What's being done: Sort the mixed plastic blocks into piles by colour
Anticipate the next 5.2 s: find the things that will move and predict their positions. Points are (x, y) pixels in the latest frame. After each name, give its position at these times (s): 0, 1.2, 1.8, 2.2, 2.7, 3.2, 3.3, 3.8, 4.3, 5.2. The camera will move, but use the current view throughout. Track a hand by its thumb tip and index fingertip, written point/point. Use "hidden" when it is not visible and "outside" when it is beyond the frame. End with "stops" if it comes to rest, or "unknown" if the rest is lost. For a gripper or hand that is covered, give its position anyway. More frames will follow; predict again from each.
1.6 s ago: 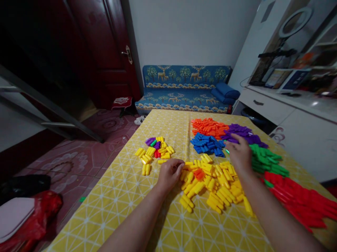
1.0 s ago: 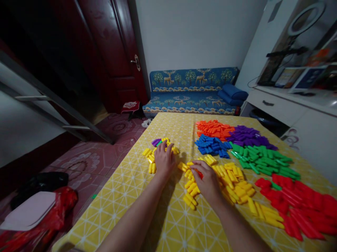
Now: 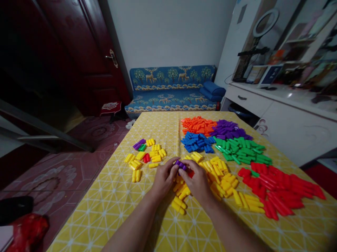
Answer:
purple plastic block: (142, 142) (142, 142) (142, 142) (151, 146) (166, 153) (174, 165) (174, 165) (208, 139) hidden hidden
purple plastic block: (137, 146) (137, 146) (137, 146) (142, 150) (150, 158) (160, 167) (160, 167) (159, 163) (161, 158) (166, 165)
green plastic block: (142, 148) (142, 148) (142, 148) (149, 151) (158, 155) (167, 167) (166, 167) (167, 162) (168, 157) hidden
left hand: (177, 166)/(179, 159) (169, 159)/(173, 159) (144, 149)/(138, 141) (145, 147)/(148, 140) (167, 155)/(167, 149) (173, 170)/(175, 160) (173, 170)/(174, 158) (168, 160)/(170, 155) (169, 160)/(170, 151) (168, 173)/(171, 156)
right hand: (181, 169)/(180, 163) (203, 142)/(203, 138) (176, 170)/(171, 171) (175, 172)/(171, 172) (176, 168)/(175, 158) (175, 169)/(172, 162) (175, 169)/(173, 162) (209, 141)/(212, 137) (210, 136)/(211, 131) (244, 143)/(244, 142)

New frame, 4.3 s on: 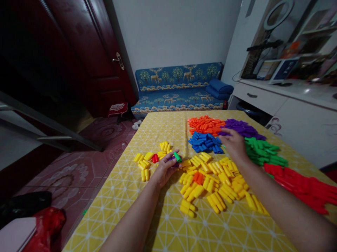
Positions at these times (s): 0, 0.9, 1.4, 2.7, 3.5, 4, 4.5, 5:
purple plastic block: (171, 158) (176, 165) (177, 163) hidden hidden hidden hidden hidden
red plastic block: (155, 158) (155, 158) (155, 158) (155, 158) (155, 159) (184, 166) (220, 164) (282, 174)
left hand: (177, 160)/(178, 151) (177, 173)/(180, 156) (180, 164)/(185, 168) (189, 172)/(191, 167) (155, 161)/(159, 155) (182, 165)/(182, 156) (185, 168)/(185, 161) (183, 167)/(185, 161)
right hand: (219, 136)/(221, 131) (256, 144)/(257, 142) (185, 173)/(180, 160) unknown

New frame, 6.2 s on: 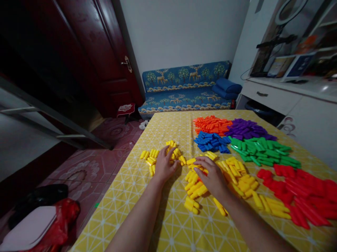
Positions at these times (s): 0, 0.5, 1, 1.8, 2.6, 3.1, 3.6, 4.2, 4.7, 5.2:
yellow plastic block: hidden (171, 156) (172, 154) (188, 168) hidden hidden hidden hidden hidden hidden
yellow plastic block: (177, 152) (177, 152) (177, 152) (177, 152) (180, 159) (194, 163) hidden hidden hidden hidden
small bunch of yellow blocks: (171, 144) (171, 144) (171, 144) (171, 144) (171, 144) (171, 144) (171, 144) (172, 143) (197, 159) hidden
left hand: (178, 160)/(176, 149) (171, 158)/(172, 152) (175, 156)/(176, 155) (190, 165)/(193, 163) (180, 163)/(180, 155) (190, 163)/(193, 163) (178, 155)/(179, 147) (174, 146)/(174, 139) (199, 160)/(195, 150) (170, 150)/(169, 146)
right hand: (197, 167)/(193, 164) (197, 168)/(194, 167) (197, 167)/(194, 165) (212, 159)/(209, 163) (205, 162)/(203, 165) (201, 165)/(196, 161) (212, 159)/(207, 156) (209, 161)/(204, 160) (201, 166)/(200, 155) (214, 160)/(207, 159)

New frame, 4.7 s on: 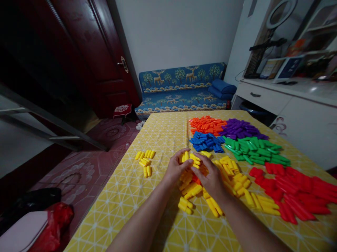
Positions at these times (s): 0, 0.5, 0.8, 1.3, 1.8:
handful of yellow blocks: (145, 156) (145, 156) (153, 155) (162, 152) (190, 161)
left hand: (193, 160)/(189, 150) (165, 150)/(164, 146) (157, 156)/(154, 149) (166, 152)/(165, 148) (187, 157)/(187, 158)
right hand: (195, 166)/(194, 155) (207, 159)/(201, 159) (205, 159)/(199, 159) (203, 160)/(197, 160) (199, 163)/(198, 154)

